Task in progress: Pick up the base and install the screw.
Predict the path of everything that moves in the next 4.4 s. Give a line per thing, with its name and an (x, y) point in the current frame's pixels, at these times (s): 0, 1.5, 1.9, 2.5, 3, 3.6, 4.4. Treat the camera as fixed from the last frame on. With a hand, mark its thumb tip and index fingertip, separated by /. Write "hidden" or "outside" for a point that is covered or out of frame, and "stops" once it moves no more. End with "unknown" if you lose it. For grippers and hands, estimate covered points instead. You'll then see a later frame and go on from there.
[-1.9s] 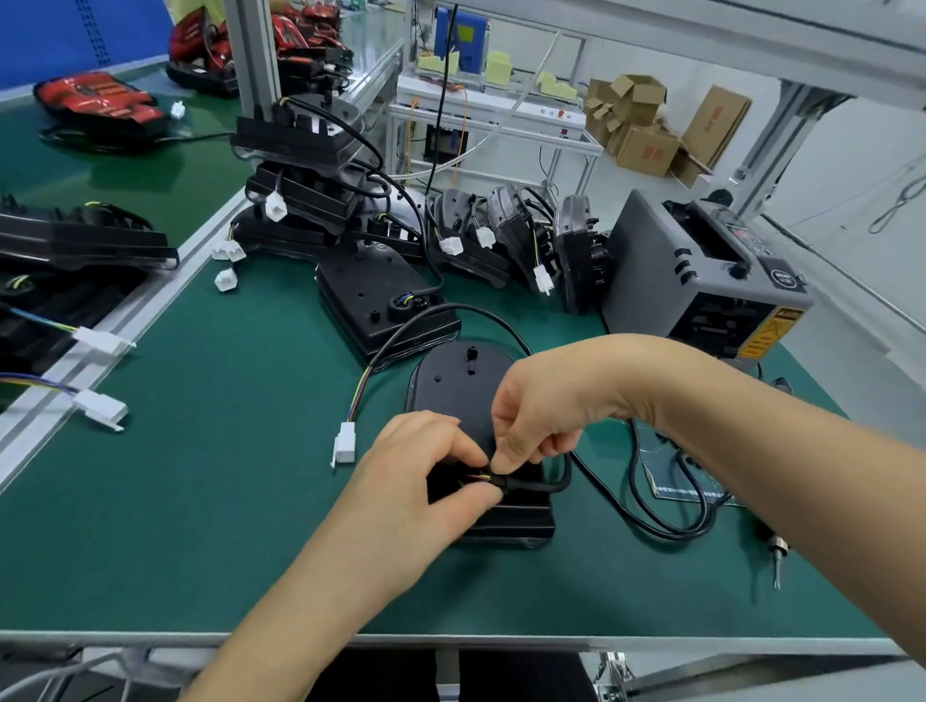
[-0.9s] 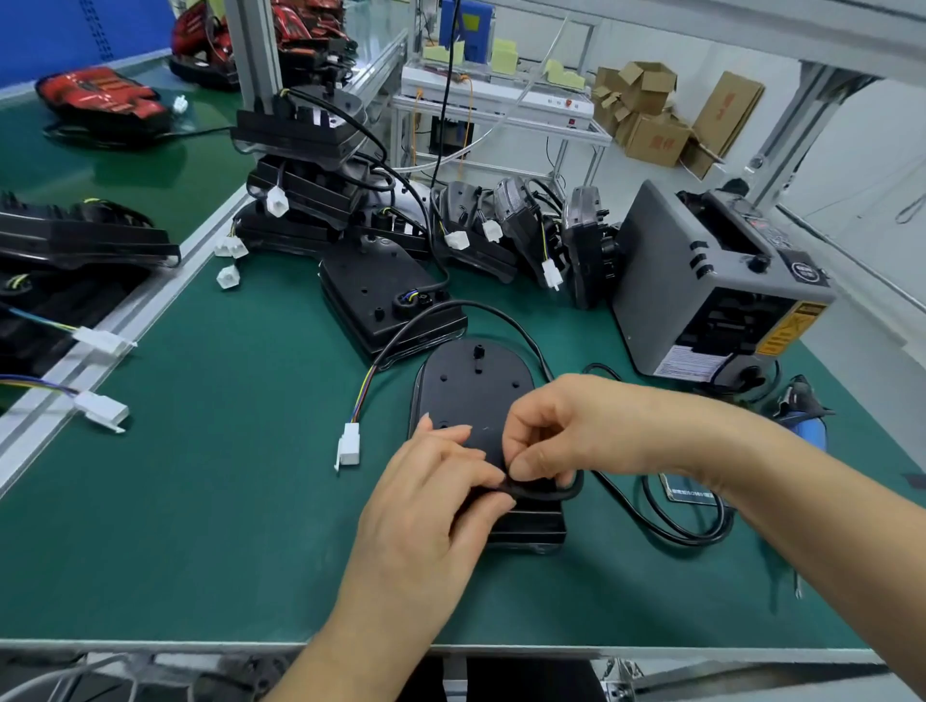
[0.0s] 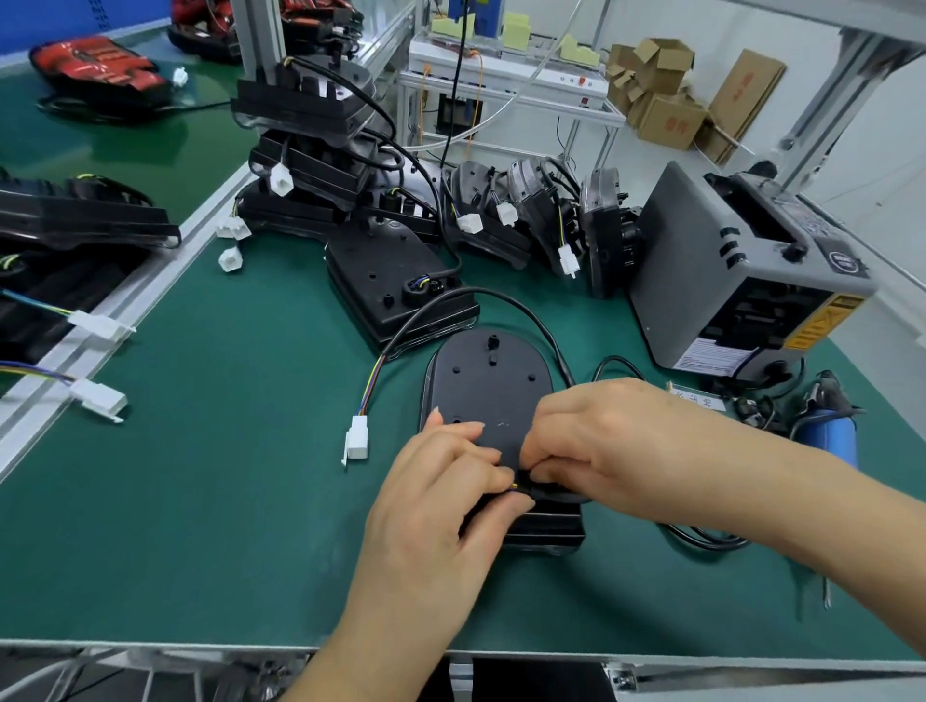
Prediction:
blue and black electric screwdriver: (829, 452) (829, 452) (829, 469) outside (808, 366) (809, 369) (863, 321)
left hand: (523, 485)/(505, 484) (504, 495)/(510, 491) (515, 492)/(510, 490) (510, 496)/(511, 495) (509, 496)/(516, 489) (507, 493)/(513, 492) (515, 489)/(516, 488)
right hand: (521, 463)/(507, 469) (699, 381)/(713, 407) (814, 441)/(851, 467) outside/(896, 394) (782, 325)/(728, 304) (788, 295)/(731, 299) (845, 219)/(836, 191)

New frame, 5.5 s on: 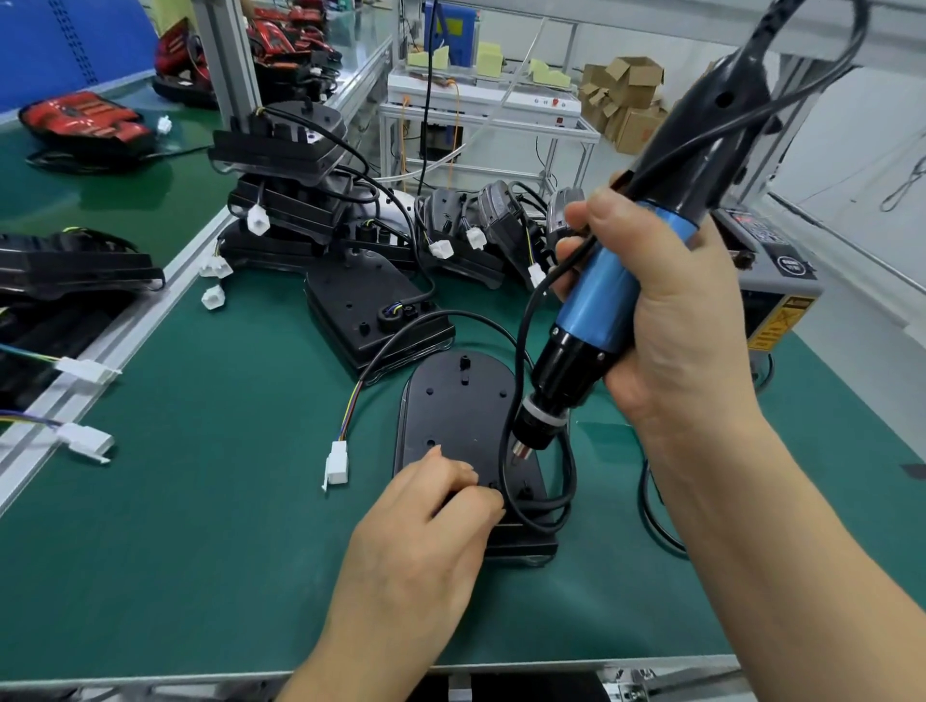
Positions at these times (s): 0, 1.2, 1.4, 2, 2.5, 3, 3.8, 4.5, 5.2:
blue and black electric screwdriver: (615, 282) (558, 279) (555, 275) (571, 278) (566, 269) (917, 325) (794, 456) (830, 479) (820, 464)
left hand: (475, 507)/(481, 504) (471, 506)/(481, 505) (468, 505)/(481, 507) (467, 506)/(477, 507) (471, 506)/(481, 509) (489, 503)/(487, 508) (498, 505)/(497, 504) stops
right hand: (582, 199)/(608, 194) (506, 211)/(532, 186) (489, 218)/(515, 184) (474, 234)/(500, 198) (463, 219)/(489, 188) (909, 198)/(876, 243) (758, 382)/(791, 411) (770, 408)/(824, 434) (734, 318)/(727, 327)

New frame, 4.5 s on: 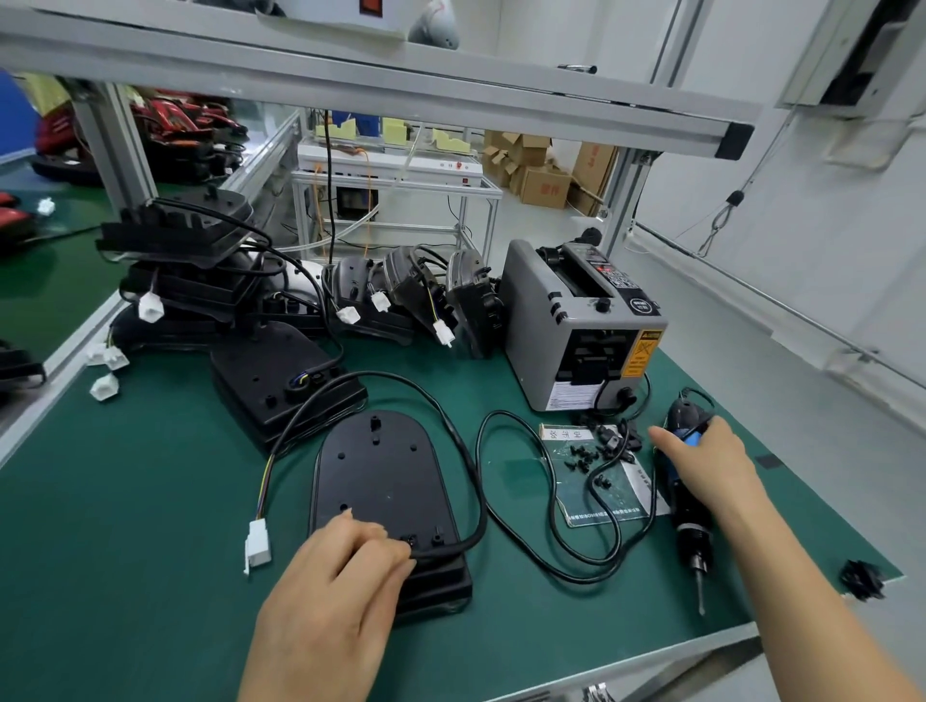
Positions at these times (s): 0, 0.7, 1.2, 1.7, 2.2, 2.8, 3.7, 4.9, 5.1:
small piece of clear tape: hidden hidden hidden (592, 361) (384, 495) (353, 504) (354, 505) hidden hidden
left hand: (403, 556)/(405, 559) (406, 559)/(408, 558) (404, 560)/(405, 558) (407, 566)/(410, 555) (307, 503)/(334, 483) (318, 518)/(325, 465) unknown
right hand: (647, 425)/(693, 440) (605, 353)/(601, 361) (606, 351)/(611, 359) (599, 359)/(603, 368) (372, 481)/(390, 486) (346, 499)/(347, 505) (343, 495)/(350, 503) (416, 490)/(380, 488) (429, 510)/(413, 495)

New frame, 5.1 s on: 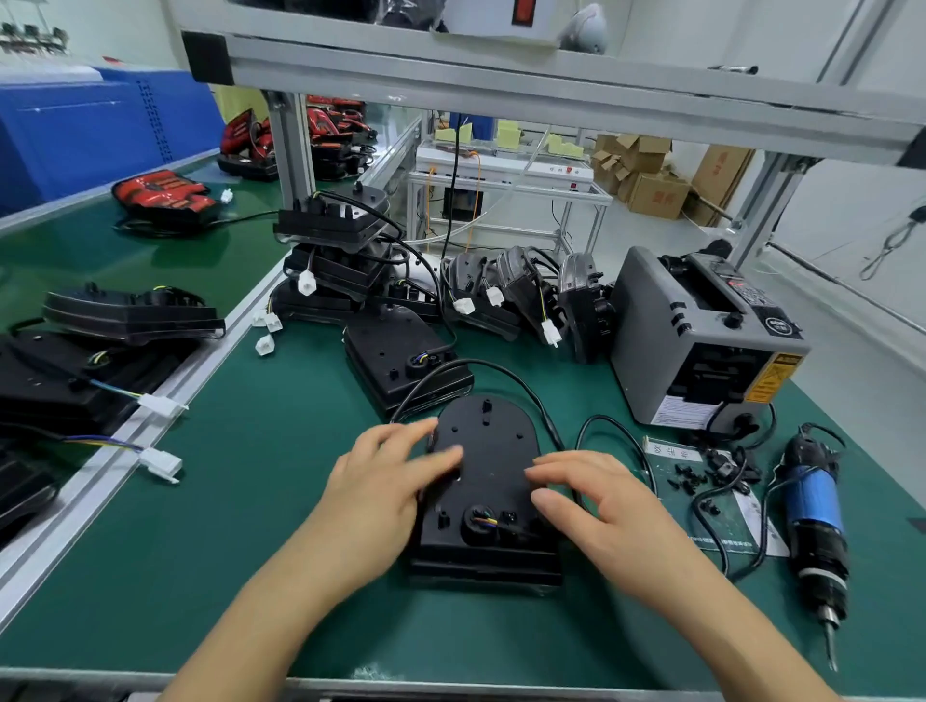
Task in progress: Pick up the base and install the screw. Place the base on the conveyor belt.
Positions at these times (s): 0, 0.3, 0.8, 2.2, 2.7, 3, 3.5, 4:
black plastic base with cable: (486, 489) (486, 489) (489, 485) outside outside outside outside outside
left hand: (399, 477)/(459, 436) (393, 441)/(363, 455) (442, 479)/(430, 530) outside outside outside outside (424, 385)/(370, 351)
right hand: (533, 494)/(518, 477) (566, 499)/(584, 482) (524, 491)/(534, 491) (269, 418)/(251, 421) (306, 428)/(288, 434) (331, 432)/(313, 438) (386, 442)/(372, 444) (478, 379)/(483, 352)

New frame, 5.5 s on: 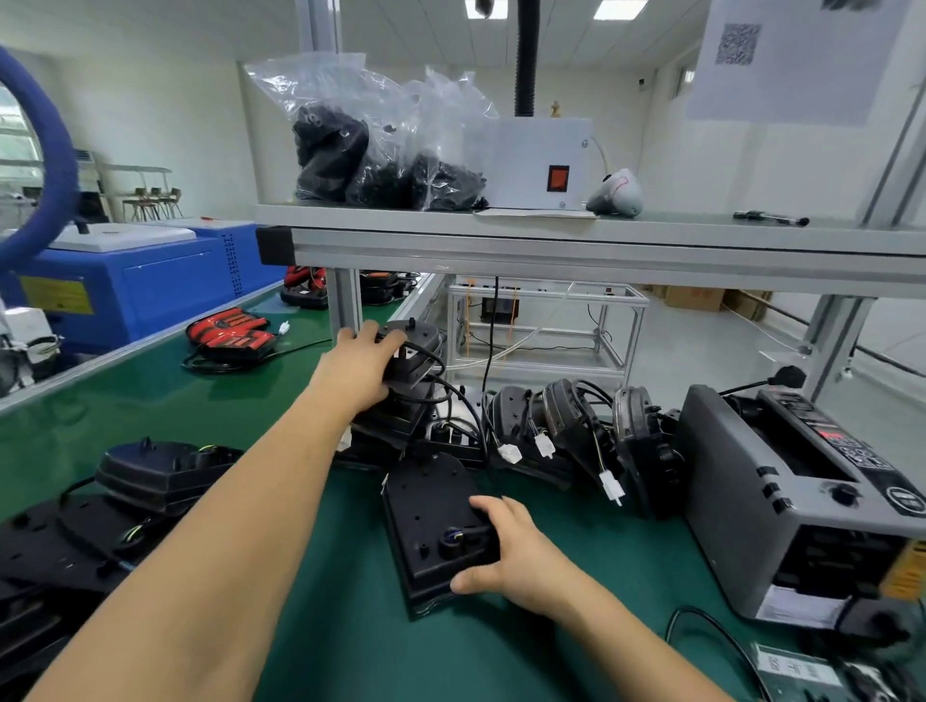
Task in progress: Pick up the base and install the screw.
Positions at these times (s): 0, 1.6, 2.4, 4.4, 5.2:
black plastic base with cable: (441, 528) (520, 670) hidden hidden outside
black plastic base with cable: (396, 355) (399, 384) hidden (452, 411) (452, 411)
left hand: (378, 385)/(397, 335) (412, 417)/(417, 349) unknown
right hand: (449, 586)/(468, 492) (614, 597)/(584, 585) unknown

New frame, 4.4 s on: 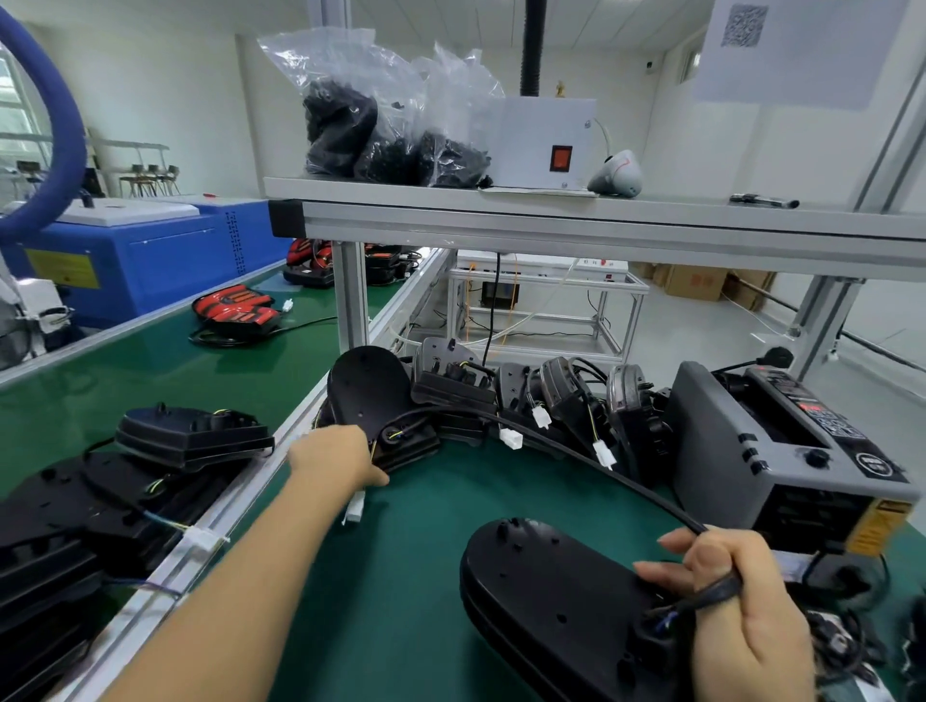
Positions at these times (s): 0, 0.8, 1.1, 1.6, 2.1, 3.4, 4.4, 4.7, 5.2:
black plastic base with cable: hidden (585, 687) outside outside outside outside outside outside outside
small black cable clamp: hidden hidden hidden hidden hidden hidden hidden (749, 621) outside

